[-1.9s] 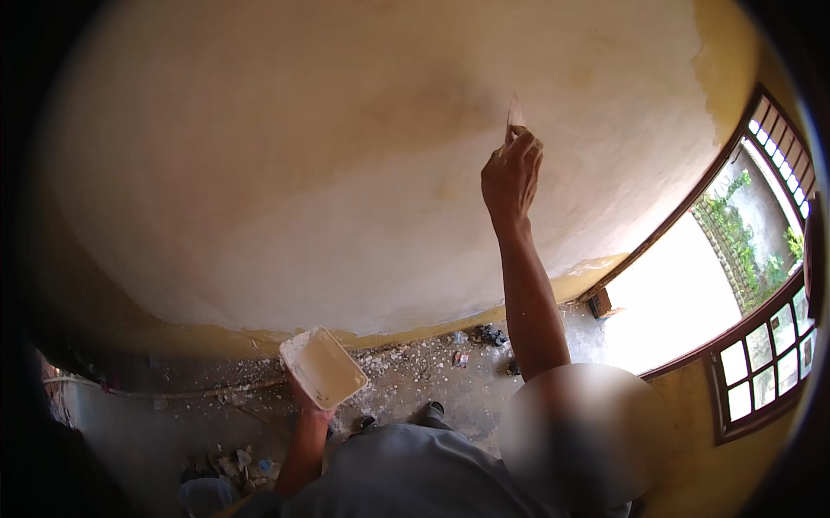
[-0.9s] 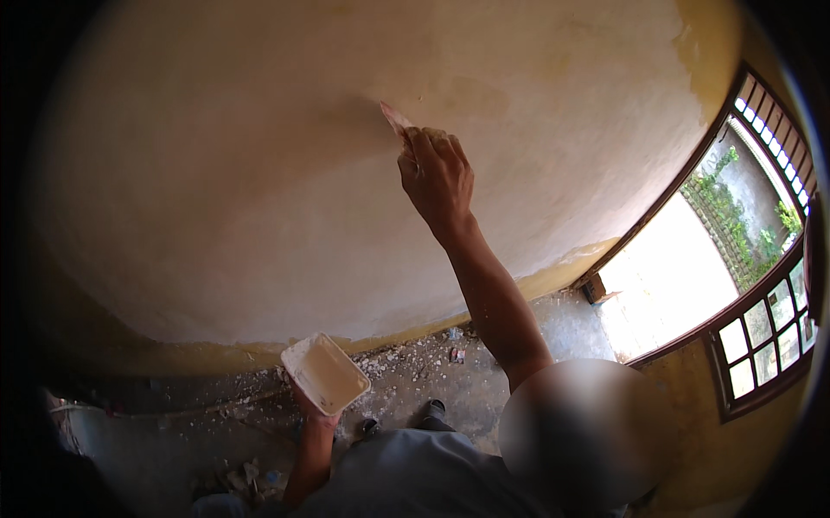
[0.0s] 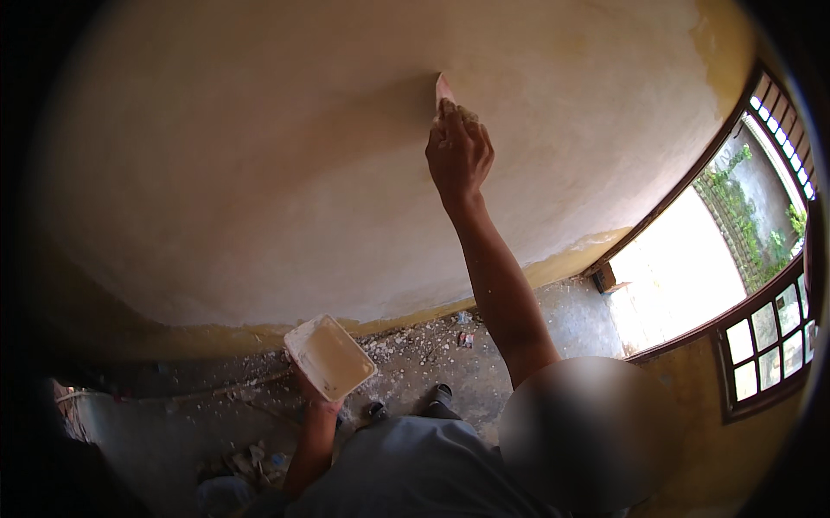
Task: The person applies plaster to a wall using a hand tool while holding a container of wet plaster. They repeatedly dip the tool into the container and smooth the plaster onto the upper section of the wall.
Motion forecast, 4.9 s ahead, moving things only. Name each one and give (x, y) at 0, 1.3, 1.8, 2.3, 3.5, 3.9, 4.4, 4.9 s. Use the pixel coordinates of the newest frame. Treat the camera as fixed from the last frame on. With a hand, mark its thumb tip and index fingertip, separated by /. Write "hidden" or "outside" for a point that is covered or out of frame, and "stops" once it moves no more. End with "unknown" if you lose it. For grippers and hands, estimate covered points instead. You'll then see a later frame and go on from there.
rectangular plastic plaster tub: (329, 357) (325, 364) (328, 360) (328, 360) (395, 342) (397, 347) (412, 339) (426, 327)
plaster-covered red scraper: (445, 98) (390, 132) (484, 72) (549, 79) (464, 130) (528, 155) (457, 122) (439, 294)
left hand: (292, 351)/(314, 329) (292, 361)/(312, 340) (292, 358)/(312, 337) (295, 362)/(315, 341) (360, 338)/(378, 316) (363, 346)/(380, 322) (377, 330)/(399, 312) (389, 314)/(417, 296)
right hand: (447, 123)/(450, 104) (398, 154)/(386, 130) (490, 95)/(492, 75) (558, 101)/(554, 88) (471, 146)/(476, 128) (540, 167)/(538, 148) (464, 139)/(471, 129) (448, 298)/(442, 270)

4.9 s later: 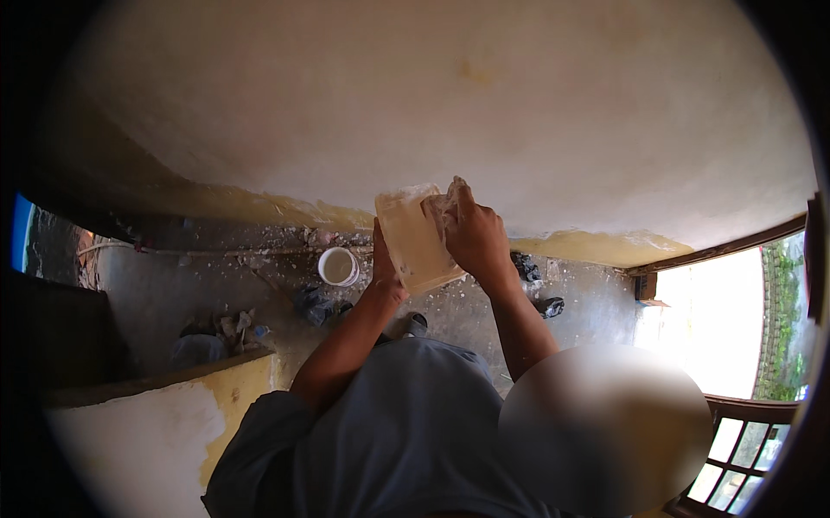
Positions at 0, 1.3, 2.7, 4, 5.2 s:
rectangular plastic plaster tub: (419, 241) (428, 243) (325, 274) (337, 274) (347, 269)
plaster-covered red scraper: (442, 208) (436, 219) (529, 192) (580, 168) (670, 107)
left hand: (383, 212)/(422, 203) (397, 215)/(433, 207) (289, 269)/(316, 243) (301, 265)/(327, 244) (313, 261)/(340, 239)
right hand: (450, 217)/(456, 183) (438, 226)/(449, 195) (535, 195)/(534, 196) (591, 180)/(586, 168) (724, 63)/(714, 52)

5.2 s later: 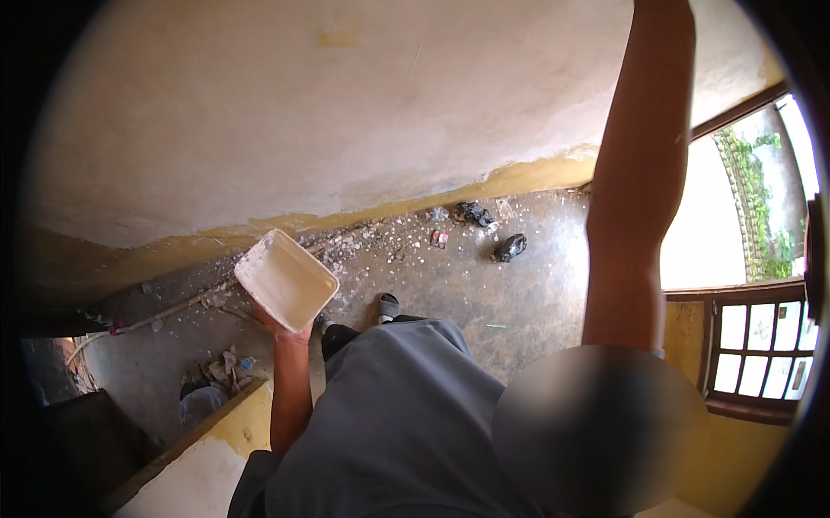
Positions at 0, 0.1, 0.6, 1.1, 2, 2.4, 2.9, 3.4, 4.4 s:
rectangular plastic plaster tub: (287, 280) (288, 281) (269, 290) (292, 275) (286, 283) (288, 287) (291, 284) (294, 281) (308, 265)
plaster-covered red scraper: (575, 13) (583, 5) (467, 132) (447, 135) (408, 142) (418, 76) (477, 100) (526, 126) (551, 123)
left hand: (252, 284)/(271, 253) (252, 284)/(271, 253) (235, 298)/(253, 270) (255, 280)/(276, 252) (250, 281)/(271, 253) (253, 290)/(270, 262) (255, 286)/(278, 255) (258, 279)/(280, 252) (268, 258)/(298, 233)
right hand: outside (595, 18)/(586, 10) (477, 129)/(474, 128) outside (412, 144)/(408, 142) (440, 71)/(439, 72) outside (521, 131)/(520, 124) (542, 129)/(543, 139)

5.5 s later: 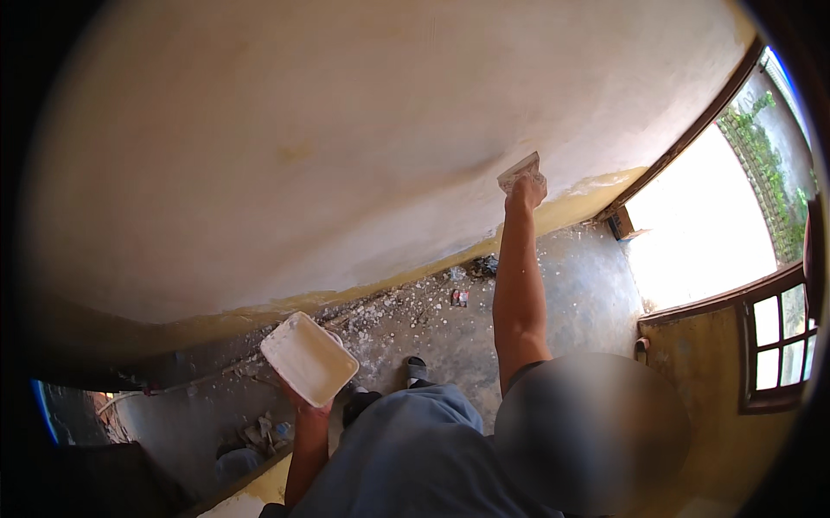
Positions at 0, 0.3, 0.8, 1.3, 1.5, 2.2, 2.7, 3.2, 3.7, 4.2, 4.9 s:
plaster-covered red scraper: (523, 174) (460, 149) (521, 120) (507, 99) (433, 121) (518, 24) outside outside (288, 152) (349, 158) (317, 128)
left hand: (274, 363)/(293, 335) (270, 368)/(289, 337) (274, 362)/(292, 335) (284, 349)/(303, 324) (281, 352)/(299, 325) (279, 361)/(297, 334) (280, 357)/(298, 330) (283, 357)/(302, 330) (286, 356)/(301, 330) (278, 357)/(297, 331) (279, 362)/(296, 338)
right hand: (515, 170)/(519, 163) (467, 163)/(473, 154) (519, 132)/(525, 125) (502, 120)/(509, 111) (433, 129)/(436, 114) (507, 37)/(518, 30) (330, 46)/(305, 22) outside (304, 163)/(283, 149) (365, 178)/(349, 159) (321, 154)/(307, 132)

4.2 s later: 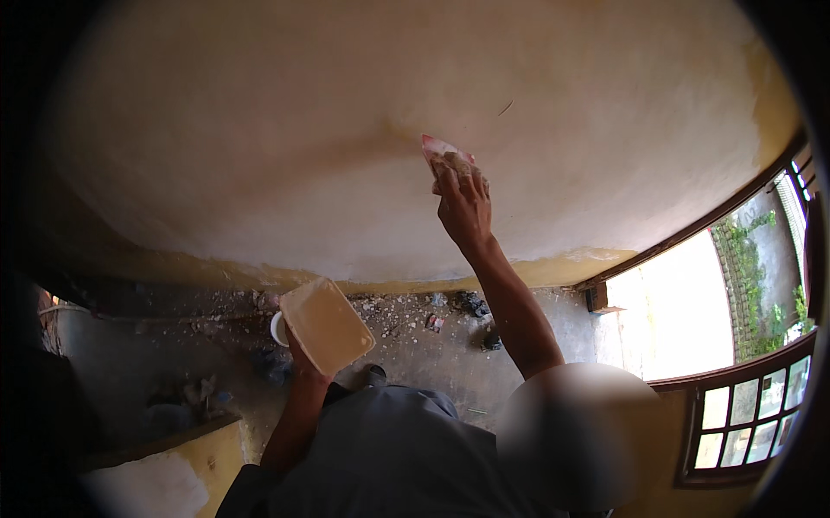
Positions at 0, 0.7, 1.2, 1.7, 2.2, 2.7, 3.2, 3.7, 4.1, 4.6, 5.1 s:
rectangular plastic plaster tub: (327, 326) (323, 328) (328, 330) (331, 331) (327, 332) (337, 309) (332, 306) (331, 297) (318, 312) stops
plaster-covered red scraper: (445, 157) (436, 119) (438, 132) (463, 89) (410, 191) (335, 281) (350, 273) (450, 257) (653, 155) (636, 156) (646, 80)
left hand: (288, 313)/(318, 294) (285, 319)/(310, 301) (289, 316)/(316, 299) (293, 320)/(320, 302) (292, 322)/(318, 300) (298, 292)/(326, 271) (293, 290)/(326, 267) (292, 290)/(318, 272) (287, 303)/(311, 285) (280, 306)/(306, 285) (287, 306)/(312, 287)
right hand: (448, 179)/(446, 157) (427, 142)/(429, 119) (443, 156)/(440, 135) (438, 112)/(456, 97) (422, 208)/(406, 190) (340, 292)/(341, 256) (354, 271)/(359, 238) (460, 254)/(457, 244) (646, 162)/(655, 164) (641, 158)/(646, 158) (641, 85)/(649, 91)

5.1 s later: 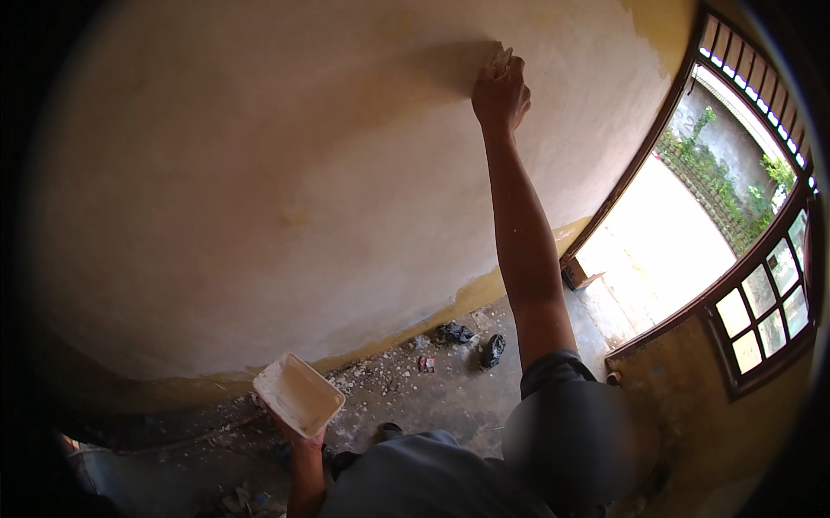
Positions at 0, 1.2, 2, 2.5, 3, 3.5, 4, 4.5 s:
rectangular plastic plaster tub: (300, 395) (302, 399) (289, 395) (266, 405) (298, 386) (321, 372) (312, 376) (312, 378)
plaster-covered red scraper: (497, 62) (471, 157) (417, 82) (473, 70) outside (508, 22) outside (474, 30)
left hand: (268, 399)/(284, 376) (271, 403)/(285, 381) (257, 393)/(275, 374) (241, 399)/(258, 377) (266, 383)/(284, 361) (288, 370)/(305, 349) (277, 376)/(296, 354) (278, 374)/(296, 354)
right hand: (493, 70)/(505, 70) (481, 175)/(480, 157) (421, 86)/(431, 86) (496, 62)/(503, 69) (442, 13)/outside (508, 26)/(516, 21) (388, 0)/outside (473, 66)/(470, 45)

